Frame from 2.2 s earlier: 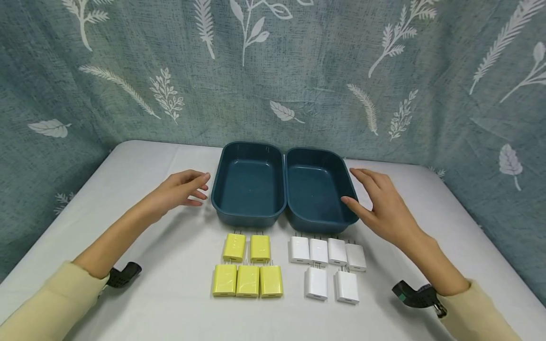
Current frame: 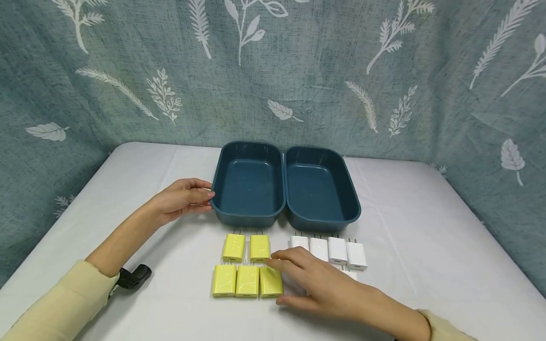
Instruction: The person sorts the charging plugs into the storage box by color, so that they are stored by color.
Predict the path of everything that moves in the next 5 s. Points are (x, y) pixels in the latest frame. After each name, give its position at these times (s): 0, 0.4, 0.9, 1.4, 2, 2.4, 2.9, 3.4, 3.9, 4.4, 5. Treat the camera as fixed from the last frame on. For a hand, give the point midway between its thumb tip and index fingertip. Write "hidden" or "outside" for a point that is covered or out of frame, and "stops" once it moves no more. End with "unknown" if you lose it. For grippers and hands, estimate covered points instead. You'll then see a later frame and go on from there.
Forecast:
yellow charging plug: (270, 281) (270, 281) (271, 282) (275, 281) (276, 252) (276, 220) (269, 201) (251, 192) (242, 194) (235, 196) (230, 201)
right hand: (277, 277) (278, 284) (280, 283) (284, 281) (286, 253) (286, 225) (277, 205) (260, 195) (252, 194) (244, 196) (239, 201)

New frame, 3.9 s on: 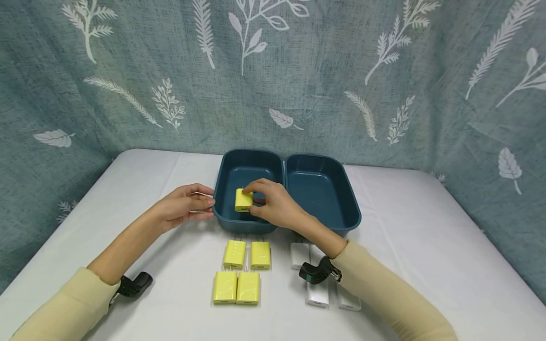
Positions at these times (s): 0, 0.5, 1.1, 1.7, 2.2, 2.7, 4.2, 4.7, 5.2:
yellow charging plug: (243, 200) (236, 202) (231, 206) (231, 212) stops
right hand: (253, 200) (245, 201) (240, 206) (240, 205) (247, 209) (260, 221) (271, 253) stops

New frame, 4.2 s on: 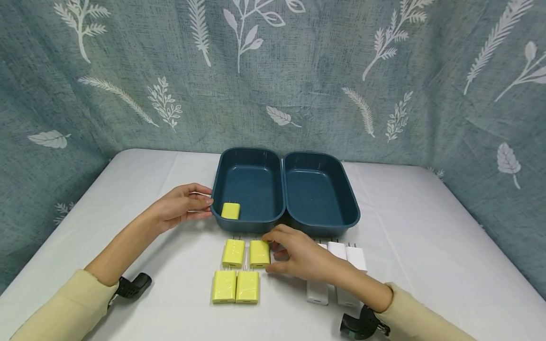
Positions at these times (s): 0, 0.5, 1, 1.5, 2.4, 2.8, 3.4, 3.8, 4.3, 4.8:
yellow charging plug: (259, 254) (259, 253) (261, 252) (264, 249) (265, 227) (260, 209) (254, 199) (250, 201) (251, 208) (252, 209)
right hand: (270, 252) (269, 251) (270, 250) (274, 248) (276, 226) (271, 208) (264, 197) (259, 201) stops

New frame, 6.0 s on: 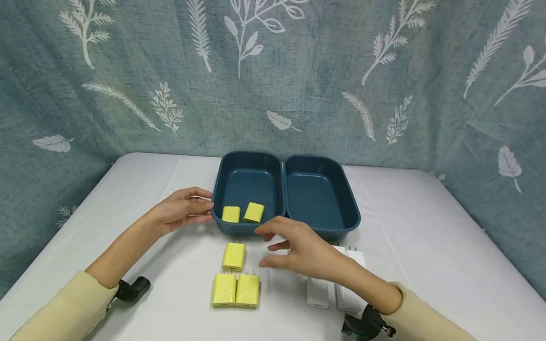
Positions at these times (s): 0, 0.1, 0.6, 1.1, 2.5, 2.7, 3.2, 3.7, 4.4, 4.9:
yellow charging plug: (247, 291) (247, 291) (247, 291) (247, 290) (258, 265) (261, 254) (268, 228) (270, 205) (271, 204) (266, 214)
right hand: (264, 247) (263, 255) (260, 285) (258, 290) (269, 263) (272, 252) (279, 228) (281, 206) stops

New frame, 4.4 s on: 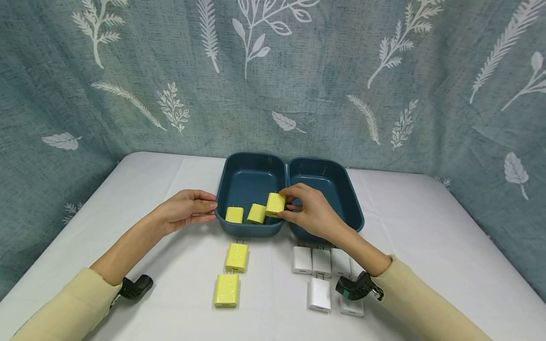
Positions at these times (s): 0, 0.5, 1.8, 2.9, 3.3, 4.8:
yellow charging plug: (276, 205) (270, 215) stops
right hand: (285, 205) (285, 206) (266, 232) (251, 254) (248, 254) (259, 251)

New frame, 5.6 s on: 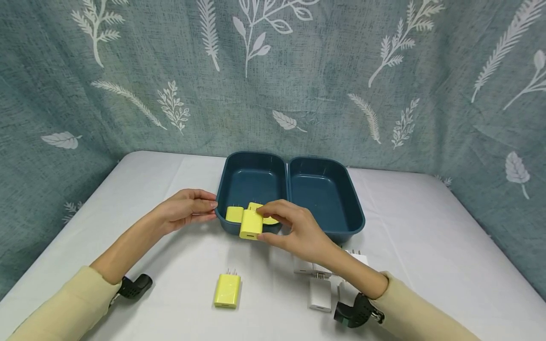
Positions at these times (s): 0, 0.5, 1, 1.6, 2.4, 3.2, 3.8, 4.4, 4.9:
yellow charging plug: (251, 224) (250, 196) (246, 180) (241, 184) (241, 193) stops
right hand: (264, 224) (263, 197) (258, 180) (251, 181) (248, 186) (251, 189) (249, 203) (252, 230) (249, 259)

